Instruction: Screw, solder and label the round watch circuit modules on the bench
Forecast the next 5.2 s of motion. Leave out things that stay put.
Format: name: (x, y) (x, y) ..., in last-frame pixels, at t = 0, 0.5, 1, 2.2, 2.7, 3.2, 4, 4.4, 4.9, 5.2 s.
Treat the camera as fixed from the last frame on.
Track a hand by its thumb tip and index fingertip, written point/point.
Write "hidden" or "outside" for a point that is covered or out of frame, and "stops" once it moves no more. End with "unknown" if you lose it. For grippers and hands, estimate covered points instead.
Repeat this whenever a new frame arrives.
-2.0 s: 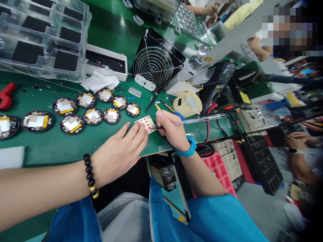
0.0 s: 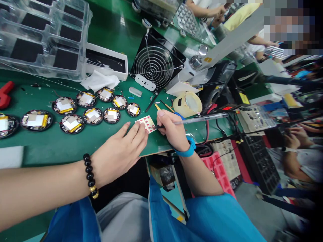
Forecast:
clear ballpoint pen: (192, 120) (196, 122) (227, 136) hidden (209, 144) stops
sheet of red stickers: (146, 125) (146, 125) (148, 124) (149, 131) stops
small blue circuit board: hidden hidden hidden hidden hidden hidden (72, 181) (79, 175) hidden hidden
left hand: (141, 153)/(148, 135) (140, 154)/(148, 134) (140, 152)/(147, 132) (146, 155)/(153, 139) (141, 178)/(144, 153) outside (75, 183)/(66, 167) (86, 181)/(78, 166) unknown
right hand: (159, 110)/(162, 127) (162, 109)/(163, 126) (189, 112)/(184, 109) (156, 137)/(151, 135) (152, 141)/(152, 136) (155, 134)/(153, 128) (79, 187)/(84, 187) (89, 172)/(92, 174) (146, 136)/(141, 127) (166, 131)/(158, 128)

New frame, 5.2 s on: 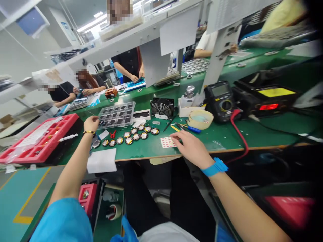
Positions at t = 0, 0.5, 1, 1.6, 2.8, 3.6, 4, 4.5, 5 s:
small blue circuit board: hidden hidden (87, 154) (97, 151) (95, 126) hidden hidden hidden hidden
small blue circuit board: hidden hidden hidden hidden hidden (84, 158) (81, 161) (86, 157) (147, 143)
left hand: (100, 121)/(100, 120) (78, 152)/(78, 150) (87, 156)/(86, 156) (102, 153)/(98, 149) (96, 127)/(96, 125) (79, 160)/(78, 158) (80, 162)/(78, 162) (87, 155)/(84, 155) (146, 147)/(145, 141)

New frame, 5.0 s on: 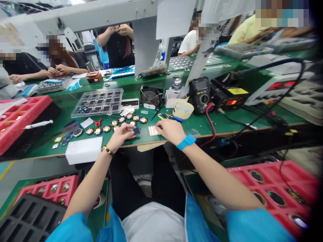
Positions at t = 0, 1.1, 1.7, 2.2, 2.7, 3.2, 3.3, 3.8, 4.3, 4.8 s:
small blue circuit board: (136, 130) (136, 132) (82, 109) hidden hidden hidden hidden hidden hidden hidden
small blue circuit board: hidden hidden hidden (69, 138) (64, 140) (60, 140) (67, 137) (127, 143) (102, 132) (82, 106)
left hand: (136, 133)/(134, 128) (137, 131)/(134, 128) (80, 109)/(79, 107) (62, 136)/(62, 134) (64, 143)/(63, 142) (63, 141)/(57, 140) (72, 141)/(67, 138) (128, 148)/(125, 143) (103, 131)/(99, 131) (83, 109)/(83, 105)
right hand: (158, 126)/(158, 128) (146, 127)/(143, 130) (146, 125)/(143, 129) (160, 124)/(160, 126) (156, 127)/(157, 129) (161, 123)/(158, 124) (159, 124)/(157, 125) (129, 146)/(129, 148) (136, 144)/(133, 141) (163, 126)/(161, 123)

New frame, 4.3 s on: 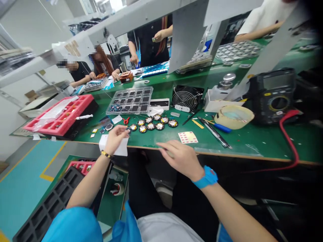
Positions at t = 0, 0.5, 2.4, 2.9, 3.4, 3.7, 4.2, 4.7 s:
small blue circuit board: (128, 130) (114, 104) hidden hidden hidden hidden hidden hidden
small blue circuit board: (102, 130) hidden (122, 134) (159, 139) (156, 137) (124, 126) (117, 110) (119, 111)
left hand: (129, 129)/(126, 128) (114, 106)/(115, 103) (124, 136)/(122, 131) (158, 140)/(156, 136) (157, 137)/(155, 135) (125, 126)/(122, 124) (118, 109)/(116, 109) (123, 127)/(123, 125)
right hand: (161, 149)/(158, 144) (199, 134)/(196, 129) (195, 131)/(196, 132) (173, 141)/(170, 142) (159, 144)/(156, 140) (190, 128)/(186, 125) (193, 123)/(188, 125) (197, 121)/(191, 125)

